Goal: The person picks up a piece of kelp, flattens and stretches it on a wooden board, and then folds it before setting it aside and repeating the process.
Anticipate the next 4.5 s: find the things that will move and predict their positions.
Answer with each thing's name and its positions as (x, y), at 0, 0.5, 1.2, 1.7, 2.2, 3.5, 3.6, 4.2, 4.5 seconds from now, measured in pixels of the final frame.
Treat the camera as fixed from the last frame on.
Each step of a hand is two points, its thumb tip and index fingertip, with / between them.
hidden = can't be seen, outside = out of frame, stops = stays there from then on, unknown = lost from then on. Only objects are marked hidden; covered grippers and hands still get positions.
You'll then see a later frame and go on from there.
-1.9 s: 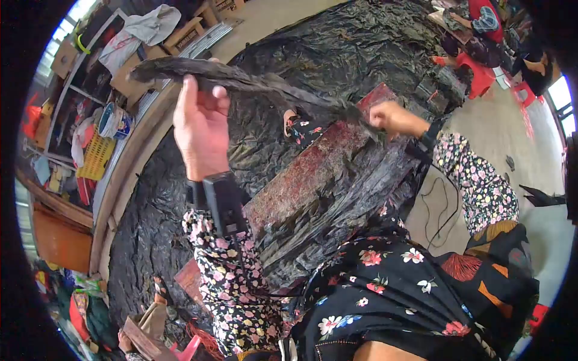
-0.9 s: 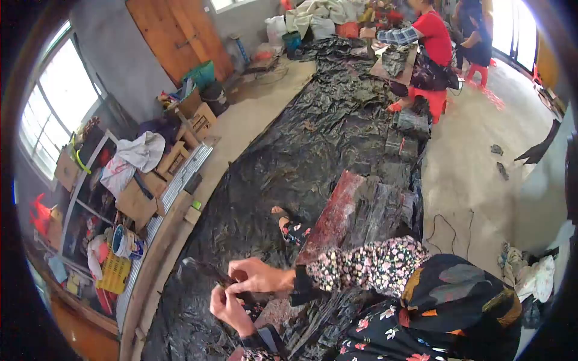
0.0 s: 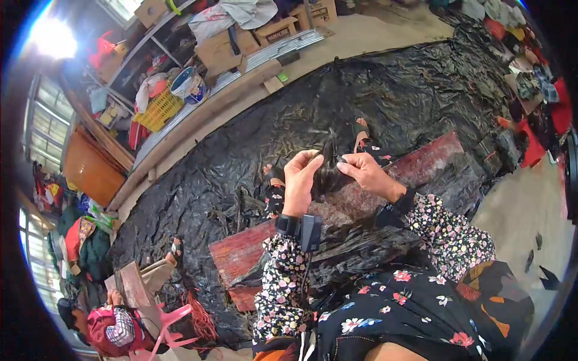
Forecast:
long dark green kelp sheet: (328, 167) (328, 168) (320, 164) (318, 160) (322, 178) (315, 168) (318, 176) (326, 173) (315, 177)
left hand: (317, 155)/(318, 153) (318, 146)/(321, 151) (302, 149)/(308, 160) (293, 157)/(296, 162) (308, 166)/(308, 160) (304, 173)/(294, 153) (301, 176)/(297, 161) (315, 182)/(311, 166) (292, 168)/(298, 166)
right hand: (338, 164)/(347, 173) (330, 150)/(334, 153) (328, 162)/(330, 167) (328, 144)/(333, 157) (336, 189)/(326, 167) (327, 164)/(310, 147) (329, 164)/(314, 156) (325, 162)/(315, 151) (318, 180)/(311, 160)

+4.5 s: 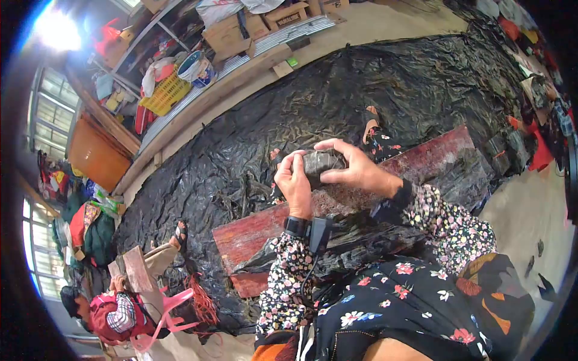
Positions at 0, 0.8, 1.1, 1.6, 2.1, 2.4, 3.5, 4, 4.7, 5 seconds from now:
long dark green kelp sheet: (322, 165) (323, 158) (326, 173) (321, 156) (332, 158) (328, 169) (329, 164) (335, 172) (334, 169) (328, 160)
left hand: (299, 155)/(305, 153) (321, 172)/(306, 148) (306, 163)/(309, 154) (315, 171)/(299, 146) (313, 168)/(311, 151) (324, 181)/(313, 155) (303, 163)/(298, 146) (319, 170)/(322, 153) (319, 160)/(320, 167) (322, 172)/(298, 145)
right hand: (325, 169)/(318, 149) (343, 155)/(330, 137) (343, 165)/(344, 167) (338, 159)/(335, 130) (347, 145)/(338, 136) (345, 166)/(338, 158) (351, 147)/(340, 139) (345, 153)/(335, 144) (335, 153)/(332, 162) (334, 145)/(327, 134)

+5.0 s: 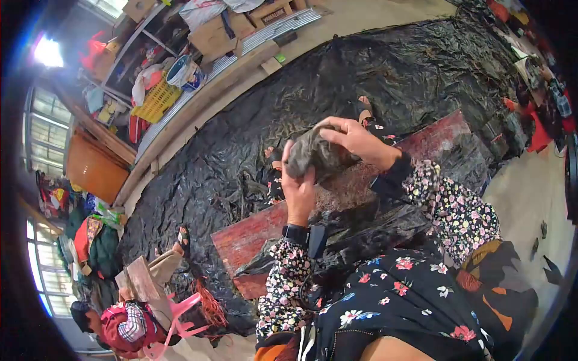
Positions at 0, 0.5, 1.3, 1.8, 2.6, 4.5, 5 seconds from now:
long dark green kelp sheet: (318, 154) (322, 165) (314, 149) (318, 155) (323, 165) (292, 90) (413, 214)
left hand: (314, 167)/(287, 141) (310, 161)/(307, 150) (310, 161)/(288, 139) (314, 159)/(298, 139) (314, 159)/(314, 160) (275, 151)/(292, 128) (282, 236)/(294, 226)
right hand: (322, 139)/(315, 127) (325, 149)/(329, 152) (325, 133)/(324, 133) (326, 144)/(325, 150) (318, 141)/(325, 149) unknown

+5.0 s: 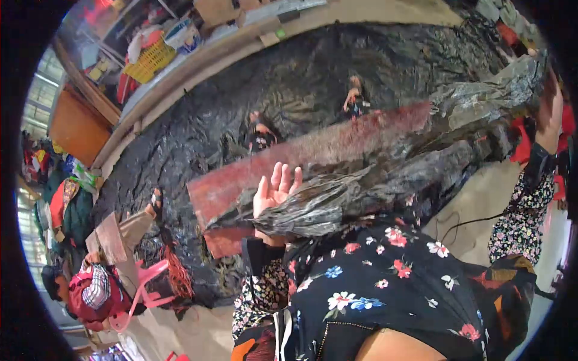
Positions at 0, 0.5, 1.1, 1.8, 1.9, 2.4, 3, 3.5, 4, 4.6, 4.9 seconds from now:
long dark green kelp sheet: (406, 153) (377, 178) (329, 195) (388, 149) (381, 151) (331, 185) (303, 200) (300, 199) (280, 206) (265, 215) (260, 216)
left hand: (261, 176)/(276, 165) (238, 244)/(268, 218) (237, 235)/(241, 219) (229, 214)/(222, 192) (231, 215)/(223, 195) (240, 217)/(243, 214) (232, 219)/(225, 221) (231, 218)/(230, 226) (213, 233)/(210, 230) (210, 228)/(204, 225) (207, 231)/(203, 226)
right hand: (545, 75)/(541, 59) (518, 94)/(530, 68) (484, 83)/(488, 67) (512, 134)/(508, 122) (508, 147)/(500, 134) (412, 106)/(406, 103) (241, 189)/(245, 181) (242, 179)/(248, 173) (219, 218)/(216, 209) (200, 226)/(206, 220) (204, 231)/(201, 226)

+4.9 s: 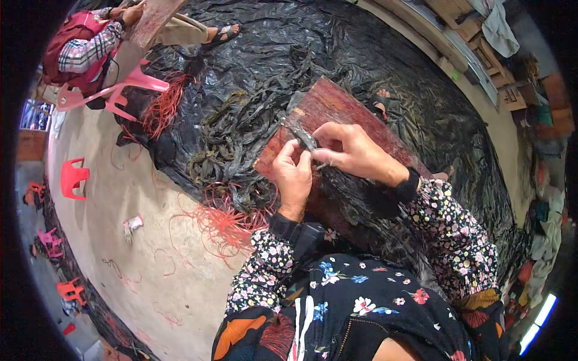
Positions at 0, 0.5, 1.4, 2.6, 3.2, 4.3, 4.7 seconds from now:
long dark green kelp sheet: (377, 203) (377, 206) (372, 210) (378, 205) (386, 206) stops
left hand: (308, 147)/(310, 140) (317, 150)/(309, 134) (295, 133)/(302, 134) (308, 152)/(302, 144) (304, 162)/(312, 157) (325, 191)/(324, 207) (329, 194)/(329, 192)
right hand: (321, 154)/(317, 143) (329, 145)/(323, 142) (307, 130)/(315, 127) (325, 127)/(333, 128) (356, 148)/(356, 149) (357, 133)/(367, 133) (367, 153)/(374, 154)

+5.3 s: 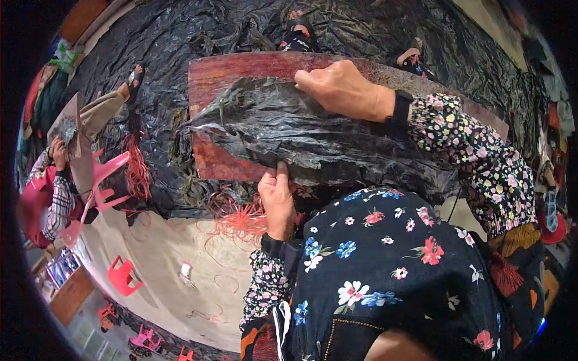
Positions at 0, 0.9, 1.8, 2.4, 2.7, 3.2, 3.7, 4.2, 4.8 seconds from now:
long dark green kelp sheet: (348, 140) (364, 137) (351, 138) (354, 137) (354, 135) (361, 137) (368, 140) (361, 138) (359, 135)
left hand: (282, 161)/(290, 177) (280, 164)/(275, 170) (300, 146)/(273, 111) (299, 145)/(272, 97) (301, 153)/(267, 97) (297, 154)/(282, 107) (322, 153)/(331, 142) (318, 169)/(327, 158) (304, 151)/(294, 108)
right hand: (306, 91)/(307, 82) (374, 94)/(375, 89) (324, 92)/(316, 78) (331, 89)/(328, 83) (336, 157)/(324, 142) (342, 168)/(335, 143) (343, 129)/(333, 126) (339, 140)/(330, 130) (337, 169)/(313, 123)

